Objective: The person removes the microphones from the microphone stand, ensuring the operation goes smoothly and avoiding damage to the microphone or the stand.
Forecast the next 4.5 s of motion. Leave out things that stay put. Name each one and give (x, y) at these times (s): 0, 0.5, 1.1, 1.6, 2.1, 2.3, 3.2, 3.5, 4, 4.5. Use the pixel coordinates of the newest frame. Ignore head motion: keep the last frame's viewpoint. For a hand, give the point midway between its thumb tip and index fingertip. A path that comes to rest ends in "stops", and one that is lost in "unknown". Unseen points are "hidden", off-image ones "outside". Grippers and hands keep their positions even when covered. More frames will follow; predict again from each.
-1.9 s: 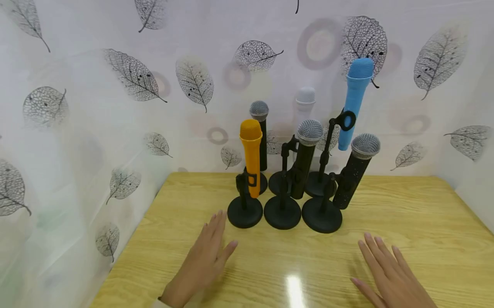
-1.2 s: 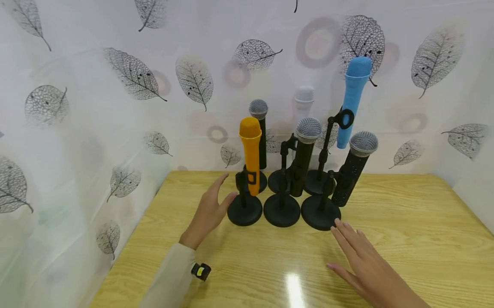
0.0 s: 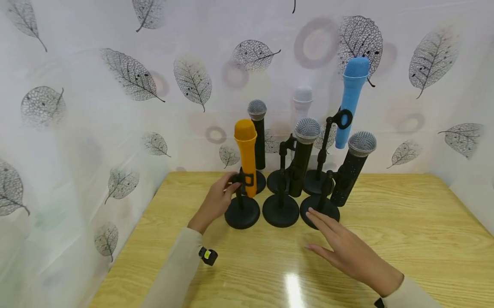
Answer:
orange microphone: (248, 157) (248, 166) (257, 178) (269, 186) (282, 190) (287, 192) (302, 195) stops
short black microphone stand: (241, 204) (239, 213) (246, 227) (255, 236) (263, 241) (266, 242) (279, 245) stops
left hand: (240, 179) (239, 189) (246, 204) (256, 212) (266, 219) (271, 221) (288, 221) stops
right hand: (307, 231) (305, 228) (301, 220) (296, 216) (292, 212) (291, 210) (297, 210) stops

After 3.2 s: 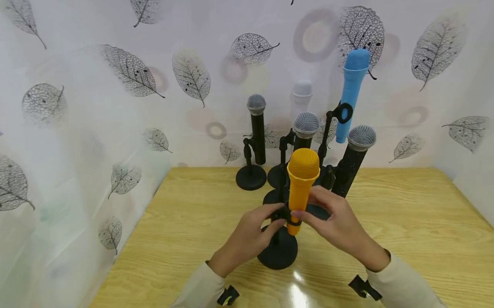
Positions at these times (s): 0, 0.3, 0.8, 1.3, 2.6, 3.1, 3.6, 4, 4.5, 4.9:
orange microphone: (299, 190) (299, 190) (300, 190) (300, 188) (303, 179) (302, 178) (302, 179) (303, 173) (303, 171) (306, 168)

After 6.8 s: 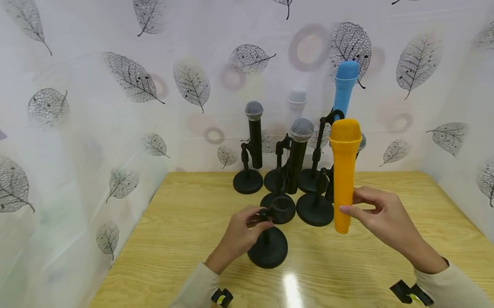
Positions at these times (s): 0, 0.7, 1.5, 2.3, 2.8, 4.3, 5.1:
orange microphone: (344, 174) (352, 199) (368, 228) (381, 244) (384, 239) (377, 231) (378, 231)
short black microphone stand: (267, 238) (252, 232) (233, 222) (218, 210) (214, 204) (207, 194) (207, 193)
left hand: (273, 221) (255, 215) (234, 203) (217, 190) (210, 185) (204, 174) (204, 173)
right hand: (340, 201) (355, 222) (378, 247) (393, 259) (391, 252) (383, 243) (382, 243)

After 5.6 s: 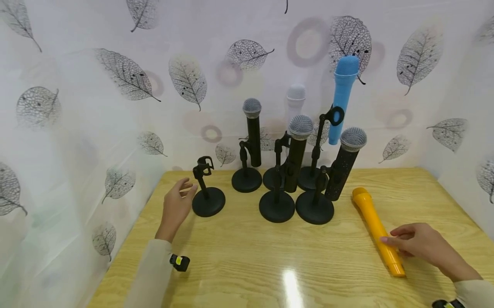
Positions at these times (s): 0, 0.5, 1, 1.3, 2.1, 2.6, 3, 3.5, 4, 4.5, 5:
black microphone with silver mesh head: (254, 132) (254, 132) (254, 132) (254, 132) (254, 132) (254, 132) (253, 136) (251, 144) (249, 151) (249, 161) (251, 170)
short black microphone stand: (245, 168) (245, 168) (245, 168) (245, 168) (245, 168) (246, 169) (245, 174) (243, 183) (240, 193) (239, 203) (241, 213)
left hand: (192, 181) (207, 200) (238, 198) (241, 181) (243, 155) (245, 151) (245, 157) (244, 167) (241, 178) (240, 188) (243, 197)
right hand: (387, 238) (384, 231) (348, 238) (325, 244) (298, 238) (300, 228) (305, 222) (308, 215) (311, 211) (312, 207) (312, 206)

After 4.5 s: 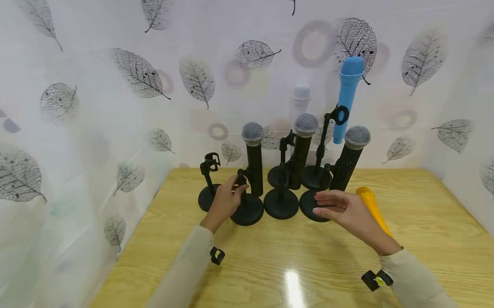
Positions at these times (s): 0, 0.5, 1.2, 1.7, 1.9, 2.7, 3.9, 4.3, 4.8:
black microphone with silver mesh head: (255, 158) (257, 167) (270, 178) (285, 183) (289, 185) (301, 187) stops
short black microphone stand: (245, 198) (247, 208) (257, 222) (267, 229) (270, 230) (279, 233) stops
left hand: (246, 185) (249, 192) (261, 206) (272, 213) (276, 215) (286, 217) (289, 209) stops
right hand: (316, 203) (315, 202) (313, 197) (310, 196) (308, 195) (300, 198) stops

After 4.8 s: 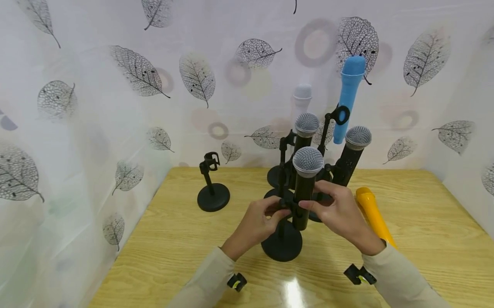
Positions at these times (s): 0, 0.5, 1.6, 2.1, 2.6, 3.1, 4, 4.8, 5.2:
black microphone with silver mesh head: (304, 187) (304, 184) (305, 183) (308, 182) (306, 182) (309, 179) (311, 176) (313, 175) (315, 173)
right hand: (300, 198) (300, 197) (300, 199) (303, 200) (303, 202) (304, 200) (307, 200) stops

